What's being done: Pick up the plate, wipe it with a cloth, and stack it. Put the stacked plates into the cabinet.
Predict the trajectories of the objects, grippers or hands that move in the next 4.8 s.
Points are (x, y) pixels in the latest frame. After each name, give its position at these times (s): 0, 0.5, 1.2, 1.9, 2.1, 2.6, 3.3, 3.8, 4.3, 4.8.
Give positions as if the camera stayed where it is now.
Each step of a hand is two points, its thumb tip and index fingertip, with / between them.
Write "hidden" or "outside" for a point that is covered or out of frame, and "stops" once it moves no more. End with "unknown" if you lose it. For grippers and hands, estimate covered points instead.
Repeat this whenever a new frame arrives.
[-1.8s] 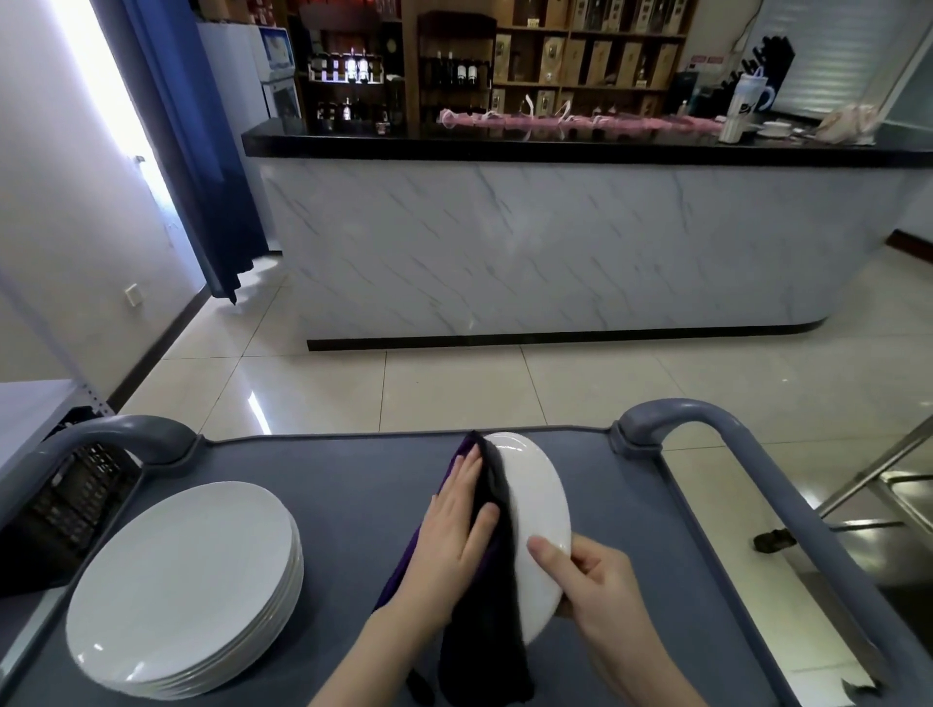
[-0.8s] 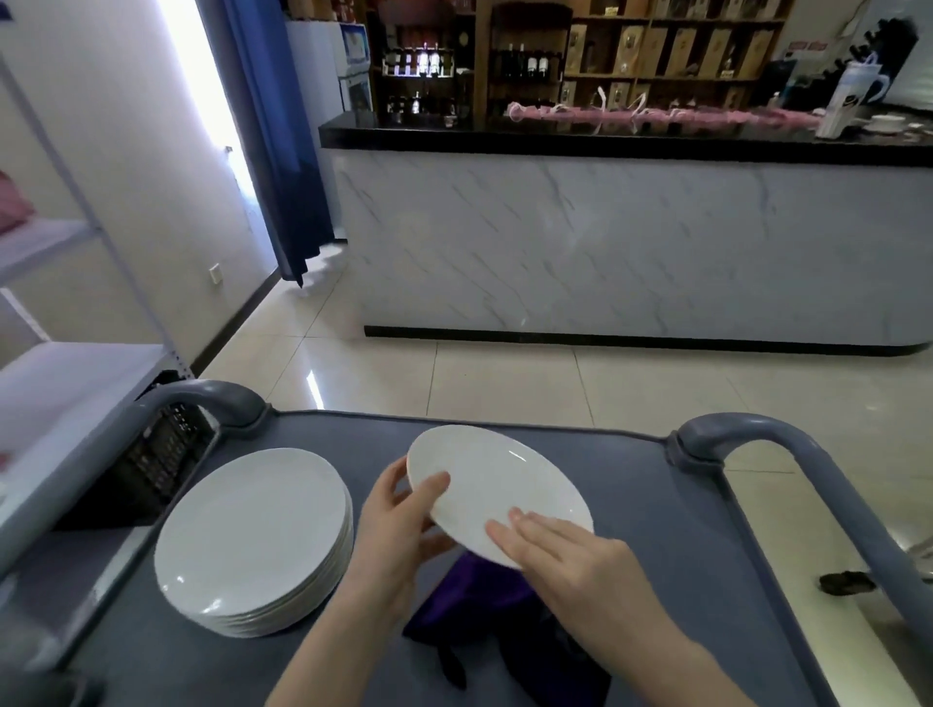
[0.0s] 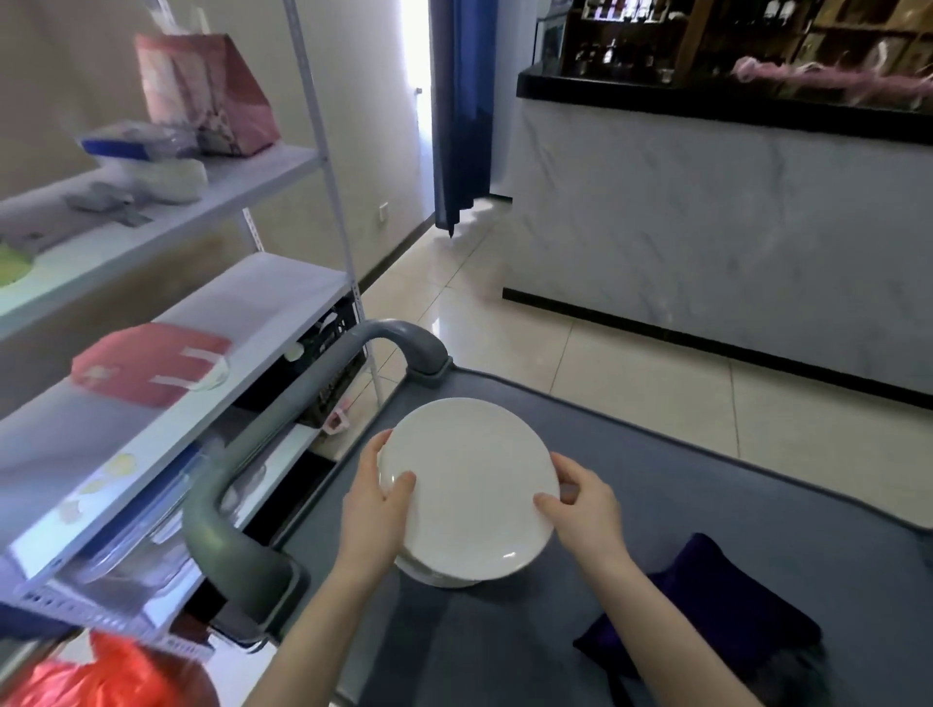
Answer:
white plate: (468, 485) (453, 480) (453, 482) (454, 483) (447, 477) (435, 483) (383, 535) outside hidden hidden
stack of white plates: (459, 518) (459, 518) (459, 518) (450, 487) (443, 481) (431, 484) (381, 550) outside hidden hidden
left hand: (412, 473)/(398, 429) (394, 471)/(378, 429) (393, 478)/(379, 430) (411, 482)/(381, 429) (404, 481)/(380, 428) (392, 492)/(362, 433) (330, 547)/(261, 497) outside unknown
right hand: (543, 503)/(533, 456) (527, 492)/(527, 444) (524, 493)/(529, 448) (504, 493)/(524, 447) (493, 483)/(521, 434) (487, 494)/(509, 440) (446, 522)/(460, 440) outside unknown

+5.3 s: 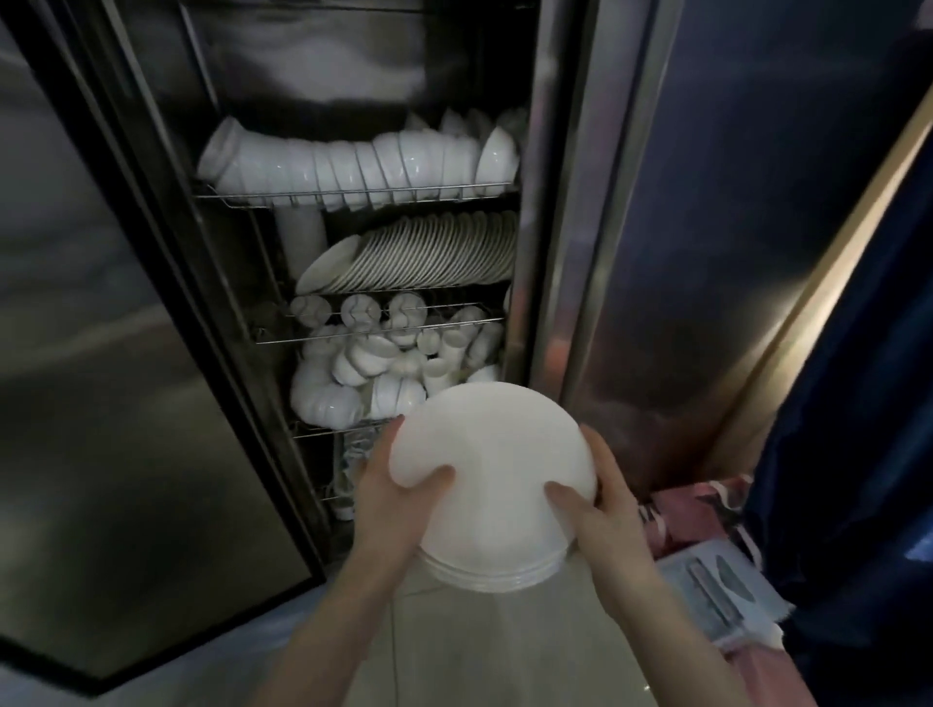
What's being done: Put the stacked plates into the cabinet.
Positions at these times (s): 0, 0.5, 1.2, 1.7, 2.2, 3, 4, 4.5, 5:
white plate: (493, 475) (432, 344) (441, 288) (464, 285) (464, 284) (457, 294) (457, 294) (454, 289) (450, 286)
stack of white plates: (493, 487) (432, 350) (441, 293) (466, 289) (466, 286) (465, 295) (464, 296) (462, 289) (458, 286)
left hand: (453, 468)/(410, 418) (405, 335)/(369, 310) (427, 288)/(401, 277) (457, 288)/(434, 286) (454, 288)/(427, 287) (445, 301)/(428, 300) (443, 302)/(426, 299) (443, 325)/(433, 301) (447, 324)/(443, 288)
right hand: (548, 489)/(566, 426) (470, 348)/(483, 308) (469, 286)/(479, 257) (480, 269)/(490, 235) (479, 268)/(485, 232) (471, 275)/(488, 240) (474, 271)/(488, 244) (479, 263)/(496, 245) (466, 264)/(481, 236)

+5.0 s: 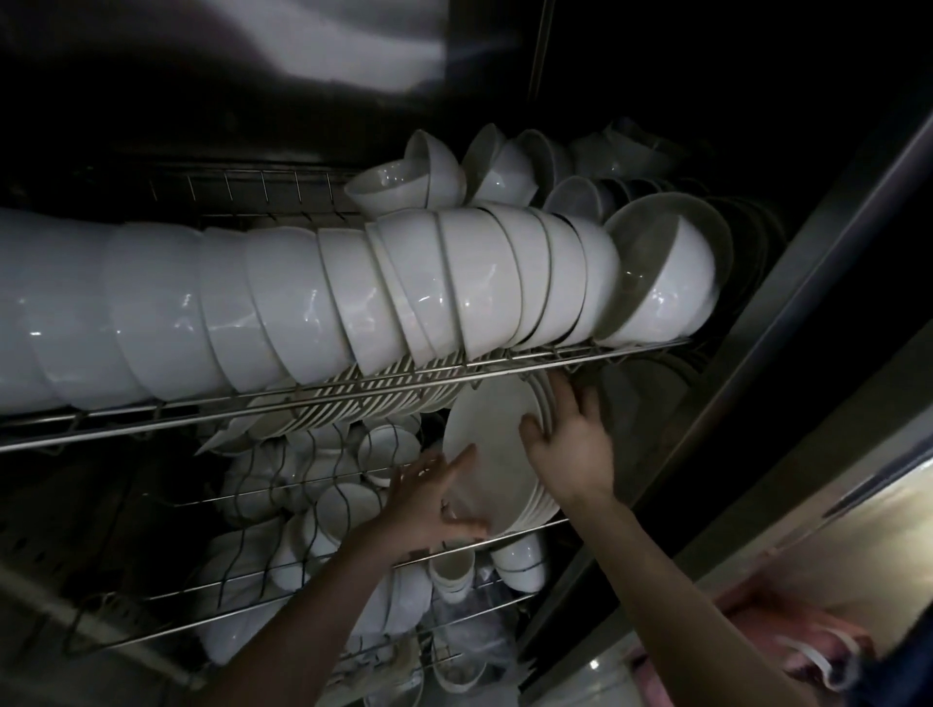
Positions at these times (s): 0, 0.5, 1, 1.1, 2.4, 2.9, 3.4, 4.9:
right hand: (525, 422)/(550, 368) (514, 418)/(554, 371) (518, 446)/(552, 389) (521, 465)/(555, 407) unknown

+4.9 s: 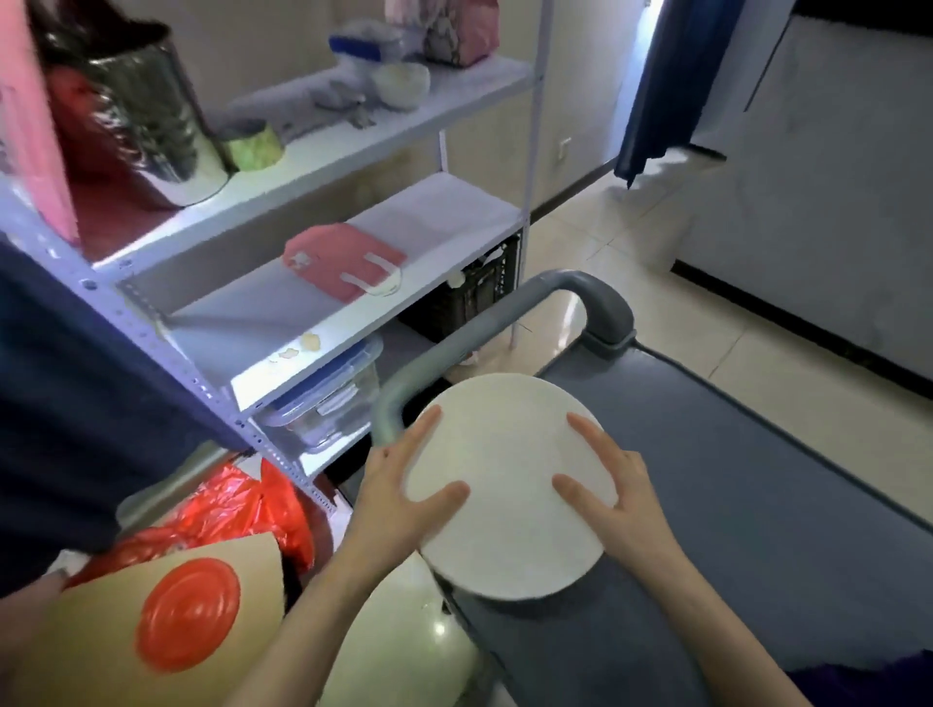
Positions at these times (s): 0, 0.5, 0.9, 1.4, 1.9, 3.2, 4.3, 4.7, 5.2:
stack of white plates: (507, 485) outside hidden hidden hidden hidden hidden hidden hidden
left hand: (461, 487)/(435, 408) outside unknown
right hand: (551, 473)/(571, 415) outside unknown

